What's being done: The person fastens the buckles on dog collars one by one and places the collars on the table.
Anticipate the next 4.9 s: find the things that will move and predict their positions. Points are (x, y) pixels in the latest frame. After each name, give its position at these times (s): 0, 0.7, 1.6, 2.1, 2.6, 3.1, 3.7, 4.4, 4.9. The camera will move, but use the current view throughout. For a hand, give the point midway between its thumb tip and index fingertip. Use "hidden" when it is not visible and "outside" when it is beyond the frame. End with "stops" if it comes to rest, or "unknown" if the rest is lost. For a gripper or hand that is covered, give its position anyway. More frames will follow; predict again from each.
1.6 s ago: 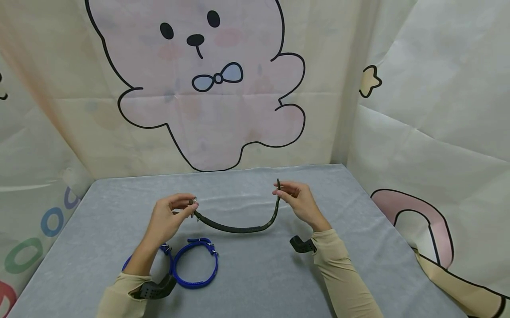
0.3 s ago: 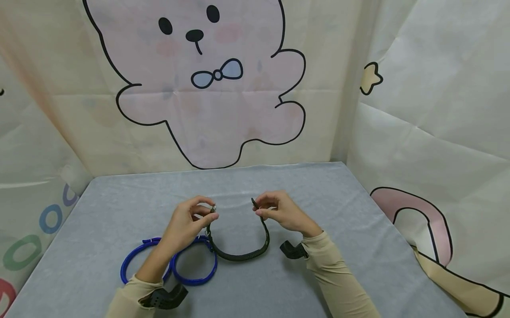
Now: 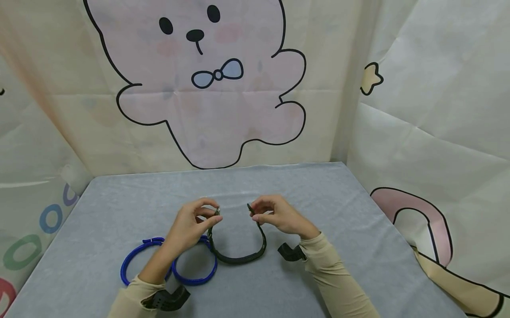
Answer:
left hand: (224, 214) (230, 217) (236, 221) (238, 221) (237, 222) (234, 219) (236, 221) (240, 230) (235, 220)
right hand: (254, 217) (244, 222) (235, 224) (235, 221) (232, 222) (235, 223) (235, 226) (233, 219) (238, 211)

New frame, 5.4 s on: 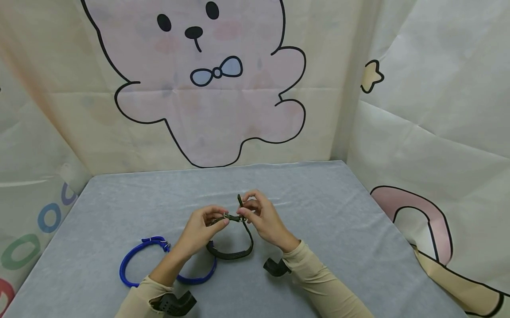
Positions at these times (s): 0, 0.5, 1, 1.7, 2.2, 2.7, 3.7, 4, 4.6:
right hand: (242, 207) (238, 212) (238, 217) (233, 215) (232, 216) (233, 216) (248, 198) (251, 196) (242, 204)

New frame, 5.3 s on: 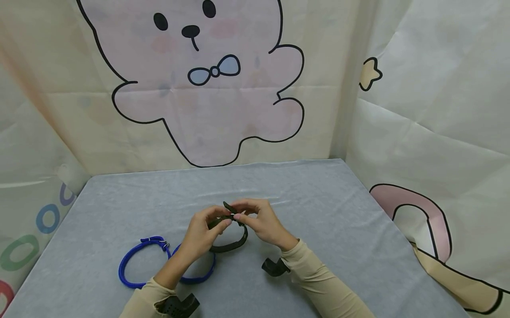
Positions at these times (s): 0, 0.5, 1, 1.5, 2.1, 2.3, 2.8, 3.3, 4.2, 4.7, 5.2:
left hand: (235, 219) (232, 218) (231, 215) (230, 214) (229, 213) (229, 213) (232, 216) (230, 210) (216, 206) (217, 211) (221, 211)

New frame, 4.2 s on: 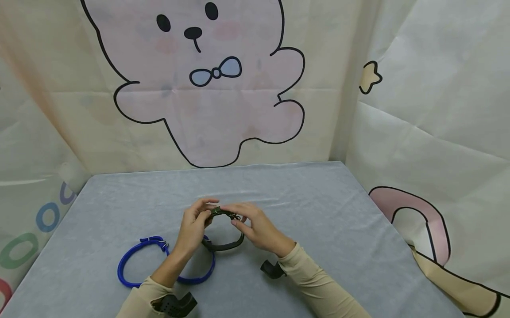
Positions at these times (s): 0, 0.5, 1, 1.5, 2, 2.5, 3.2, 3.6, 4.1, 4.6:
dark green dog collar: (225, 246) (225, 246) (229, 246) (235, 248) (237, 253) stops
left hand: (216, 206) (216, 211) (221, 211) (223, 215) (224, 221) (225, 227) (231, 226) (231, 227) (231, 224) (224, 217)
right hand: (228, 216) (233, 212) (240, 206) (243, 208) (244, 217) (245, 222) (244, 223) (244, 221) (246, 218) (247, 213)

